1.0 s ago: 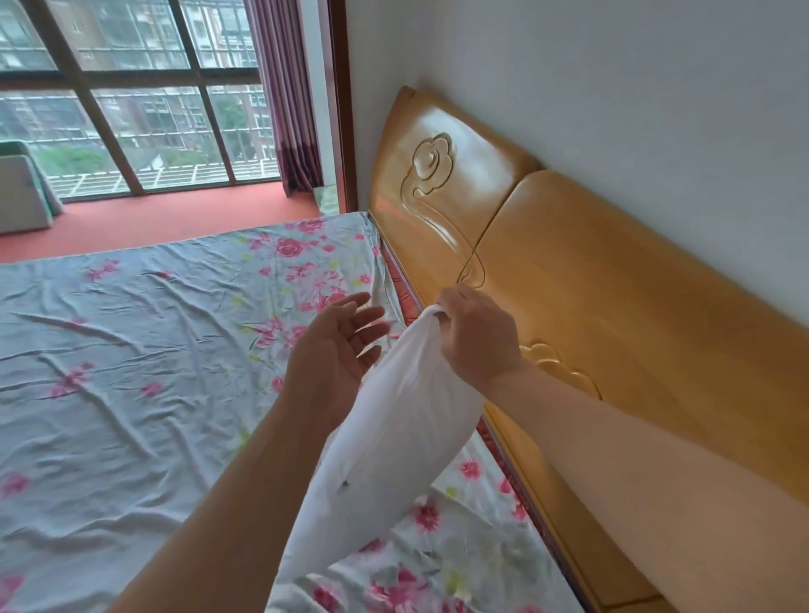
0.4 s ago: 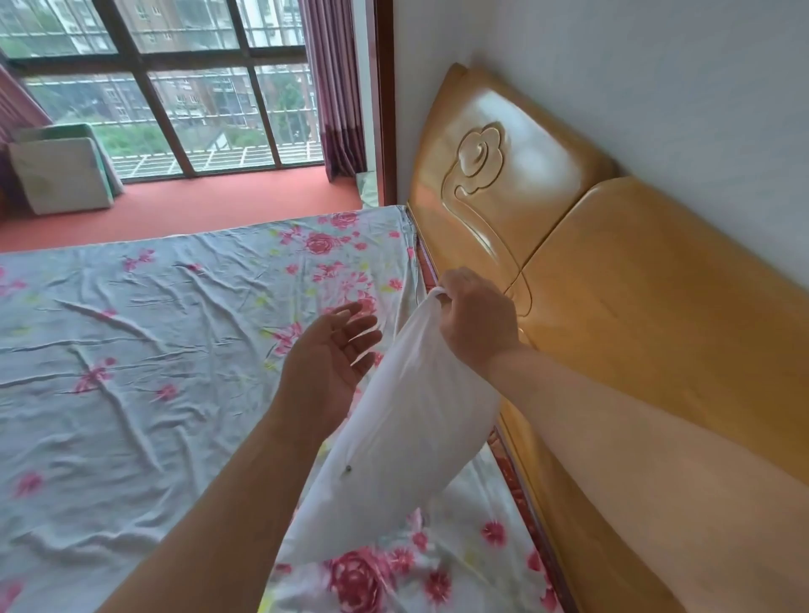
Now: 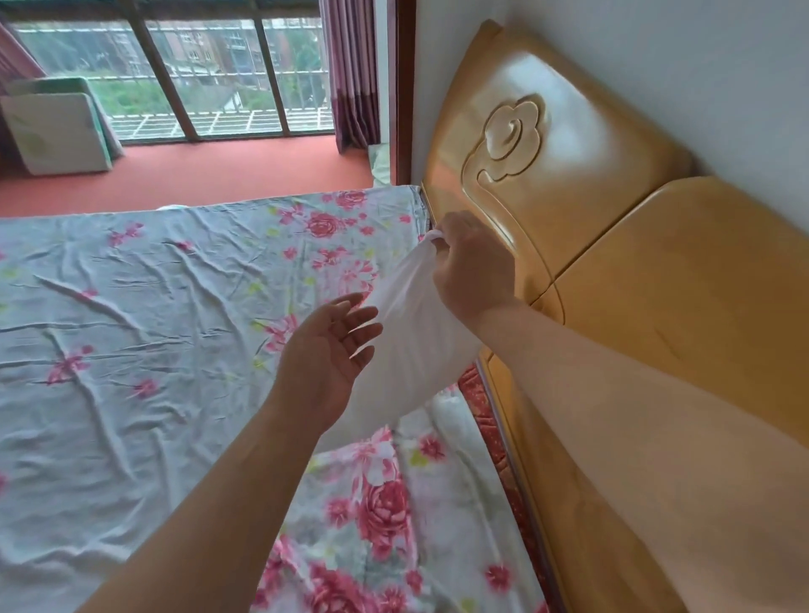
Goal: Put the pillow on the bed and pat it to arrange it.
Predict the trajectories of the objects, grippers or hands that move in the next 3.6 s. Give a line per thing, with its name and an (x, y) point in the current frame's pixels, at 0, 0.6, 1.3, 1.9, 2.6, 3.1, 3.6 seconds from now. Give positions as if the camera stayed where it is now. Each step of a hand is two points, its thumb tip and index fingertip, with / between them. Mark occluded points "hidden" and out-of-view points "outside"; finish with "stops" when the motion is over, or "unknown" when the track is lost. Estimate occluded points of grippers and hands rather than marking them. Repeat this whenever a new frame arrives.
white square pillow: (398, 351) (444, 363) (446, 380) (450, 391) (439, 372) (419, 366) (431, 391)
left hand: (348, 310)/(367, 299) (417, 385)/(429, 378) (419, 401)/(402, 370) (419, 392)/(421, 377) (417, 353)/(407, 330) (410, 351)/(405, 332) (424, 407)/(412, 376)
right hand: (441, 238)/(441, 238) (514, 377)/(504, 377) (449, 384)/(476, 346) (473, 392)/(472, 376) (431, 334)/(429, 330) (443, 331)/(440, 333) (448, 390)/(461, 373)

